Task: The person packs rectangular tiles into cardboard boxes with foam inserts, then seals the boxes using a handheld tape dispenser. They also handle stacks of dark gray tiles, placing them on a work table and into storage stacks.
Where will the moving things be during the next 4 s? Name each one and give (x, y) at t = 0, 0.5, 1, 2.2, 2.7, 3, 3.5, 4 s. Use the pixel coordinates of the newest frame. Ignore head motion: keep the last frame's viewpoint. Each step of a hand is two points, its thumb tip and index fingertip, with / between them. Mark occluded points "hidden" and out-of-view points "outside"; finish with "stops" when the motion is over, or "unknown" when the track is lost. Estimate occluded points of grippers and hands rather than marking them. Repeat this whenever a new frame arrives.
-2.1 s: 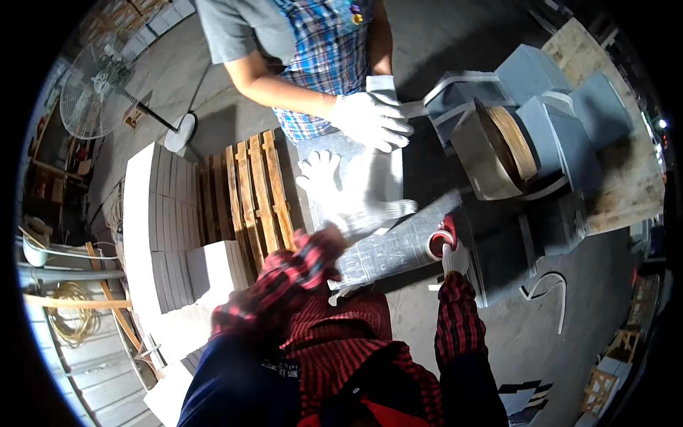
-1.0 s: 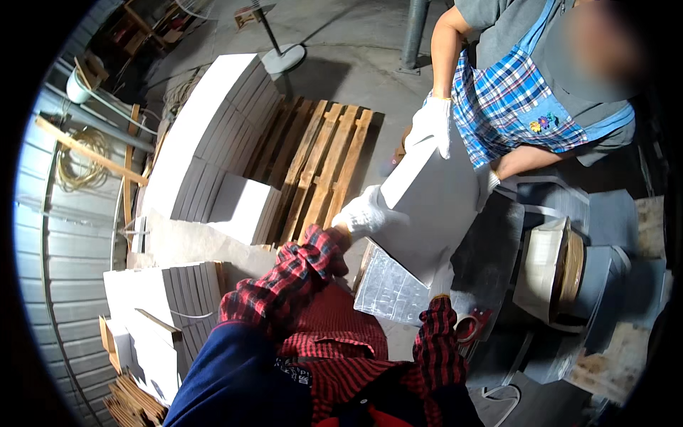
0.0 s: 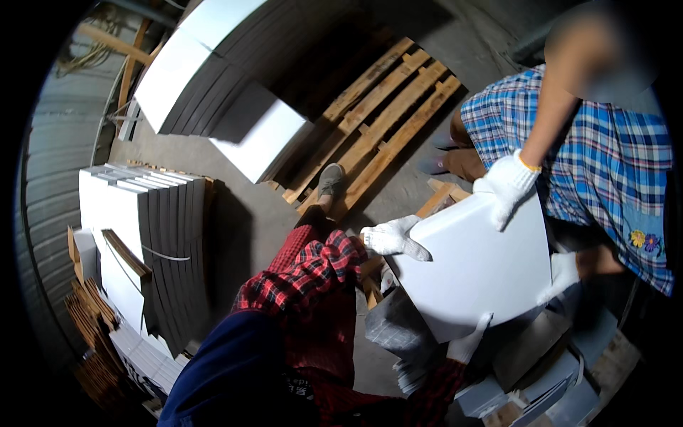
flat white cardboard box: (472, 262) (413, 275) (300, 114) (312, 79) stops
left hand: (429, 263)/(432, 232) (347, 262)/(352, 228) (270, 116)/(282, 108) (292, 87)/(298, 96) (289, 98)/(294, 104) (289, 95)/(291, 104) (256, 118)/(248, 110) (248, 114)/(241, 107)
right hand: (487, 318)/(480, 305) (453, 329)/(444, 311) (359, 197)/(353, 192) (333, 98)/(334, 104) (323, 93)/(325, 99) (322, 91)/(324, 95) (328, 95)/(325, 102) (341, 76)/(344, 67)

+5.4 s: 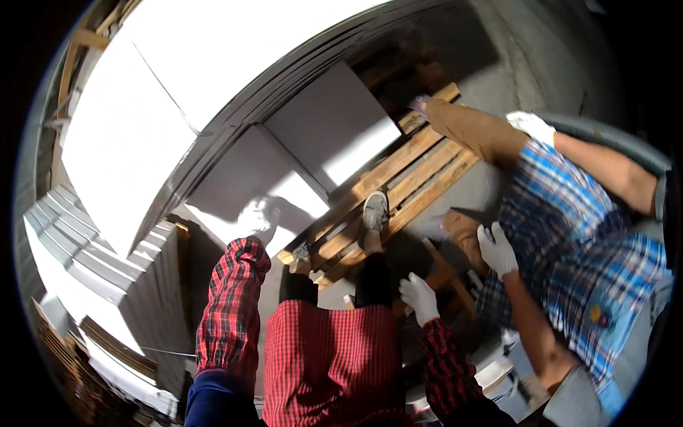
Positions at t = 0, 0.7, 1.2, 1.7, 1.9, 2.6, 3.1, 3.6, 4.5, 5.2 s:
dark gray square tile: hidden hidden hidden hidden hidden (448, 384) (448, 384) (448, 384) (444, 381) (434, 426)
left hand: (277, 210)/(269, 201) (314, 336)/(314, 325) outside/(419, 426) (429, 409)/(434, 404) (431, 403)/(432, 398) (395, 403)/(391, 402) (416, 400)/(416, 395) (414, 397)/(415, 394) (414, 399)/(415, 395) (417, 409)/(412, 403)
right hand: (412, 276)/(404, 274) (372, 402)/(366, 390) outside outside outside (434, 413)/(435, 412) (444, 398)/(449, 399) (442, 397)/(449, 399) (440, 394)/(439, 393) outside

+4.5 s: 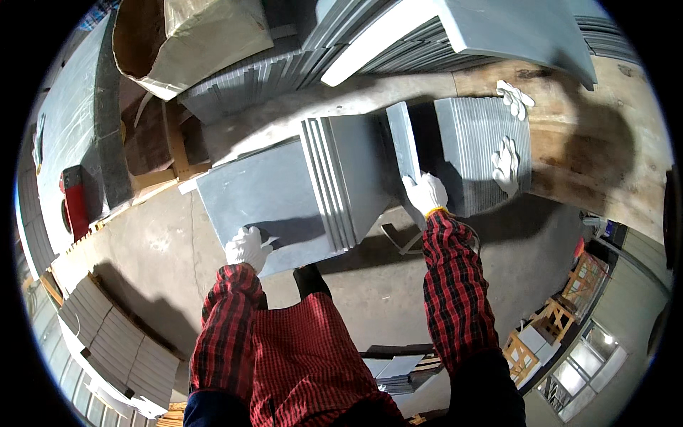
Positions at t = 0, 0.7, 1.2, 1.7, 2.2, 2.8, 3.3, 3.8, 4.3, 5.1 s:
red tape dispenser: (73, 203) (73, 203) (73, 203) (73, 203) (73, 203) (73, 203) (73, 203) (70, 205) (68, 231) (61, 226)
dark gray square tile: (403, 144) (441, 300) (212, 349) (129, 350) (61, 269) (66, 127) (71, 108) (101, 97) (100, 102) (77, 125)
left hand: (271, 248)/(253, 238) (288, 269)/(281, 260) (155, 361)/(161, 358) (117, 365)/(122, 361) (54, 296)/(59, 291) (40, 159)/(51, 155) (43, 158)/(43, 148) (67, 218)/(63, 200) (64, 244)/(62, 235) (96, 248)/(97, 241)
right hand: (404, 178)/(418, 179) (465, 351)/(463, 331) (267, 394)/(263, 380) (130, 386)/(135, 368) (38, 281)/(54, 266) (59, 90)/(88, 82) (90, 60)/(114, 65) (104, 47)/(134, 53) (107, 65)/(133, 67) (79, 245)/(74, 224)

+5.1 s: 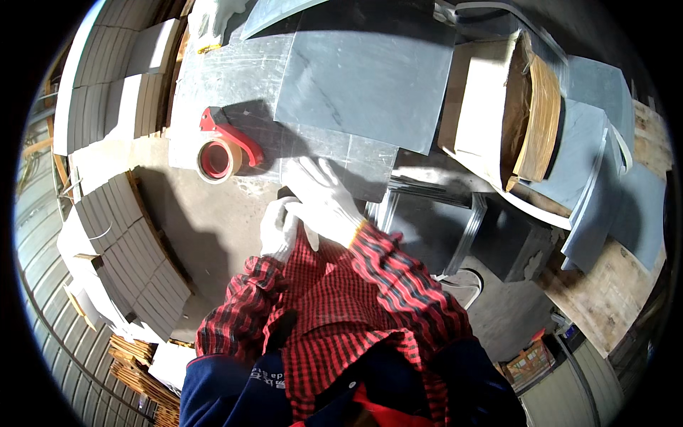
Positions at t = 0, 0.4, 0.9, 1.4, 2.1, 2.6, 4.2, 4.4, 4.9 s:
dark gray square tile: (363, 85) (363, 85) (376, 70) (350, 79) (352, 86) (363, 83) (364, 82) (363, 84) (365, 128)
left hand: (294, 210)/(294, 202) (324, 159)/(327, 138) (319, 132)/(315, 105) (319, 132)/(314, 105) (317, 133)/(312, 106) (330, 134)/(317, 101) (327, 120)/(308, 93) (321, 117)/(295, 91) (325, 194)/(296, 170)
right hand: (293, 205)/(291, 177) (365, 183)/(377, 156) (307, 69)/(316, 42) (349, 29)/(364, 12) (415, 63)/(443, 50) (401, 102)/(433, 90) (405, 104)/(436, 93) (400, 110)/(433, 97) (397, 176)/(429, 156)

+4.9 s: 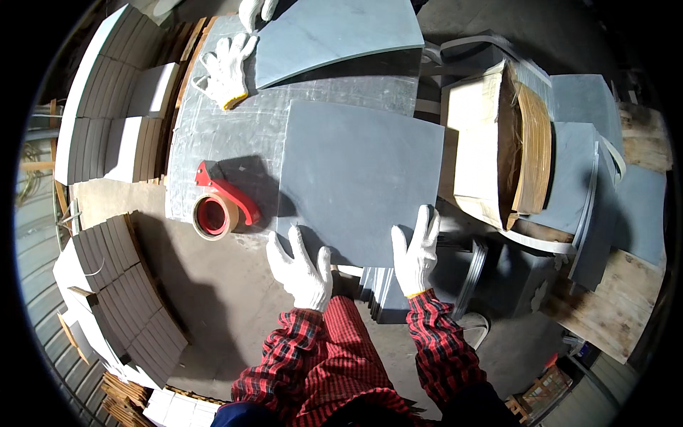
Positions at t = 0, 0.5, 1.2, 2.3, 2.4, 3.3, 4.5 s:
red tape dispenser: (221, 205) (221, 205) (221, 205) (221, 205) (221, 205) (196, 161) (203, 159)
dark gray square tile: (360, 181) (358, 181) (358, 182) (359, 185) (358, 186) (351, 187) (351, 195)
right hand: (395, 228)/(426, 205) (362, 138)/(377, 109) (432, 140)/(447, 131) (305, 178)/(303, 155) (302, 210)/(294, 189) (372, 273)/(371, 260) (399, 280)/(411, 267)

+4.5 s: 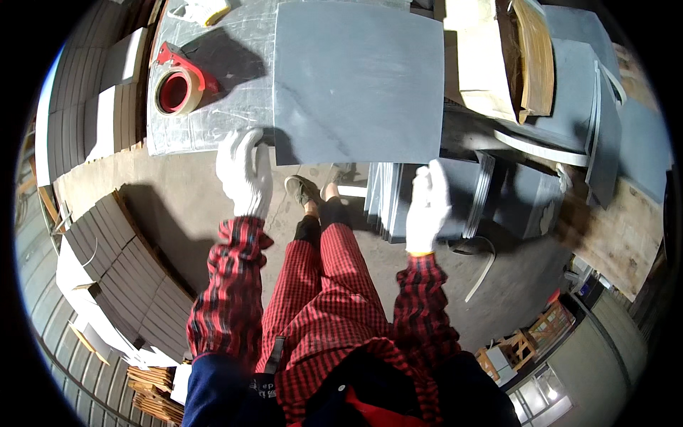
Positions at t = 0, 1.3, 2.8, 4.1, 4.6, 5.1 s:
dark gray square tile: (359, 83) (420, 253) (435, 192) (472, 204) stops
left hand: (263, 147)/(259, 132) (370, 304)/(360, 300) (387, 218)/(386, 220) (452, 208)/(452, 198) stops
right hand: (419, 179)/(431, 164) (456, 270)/(443, 274) (449, 264)/(449, 258) (521, 224)/(532, 218) stops

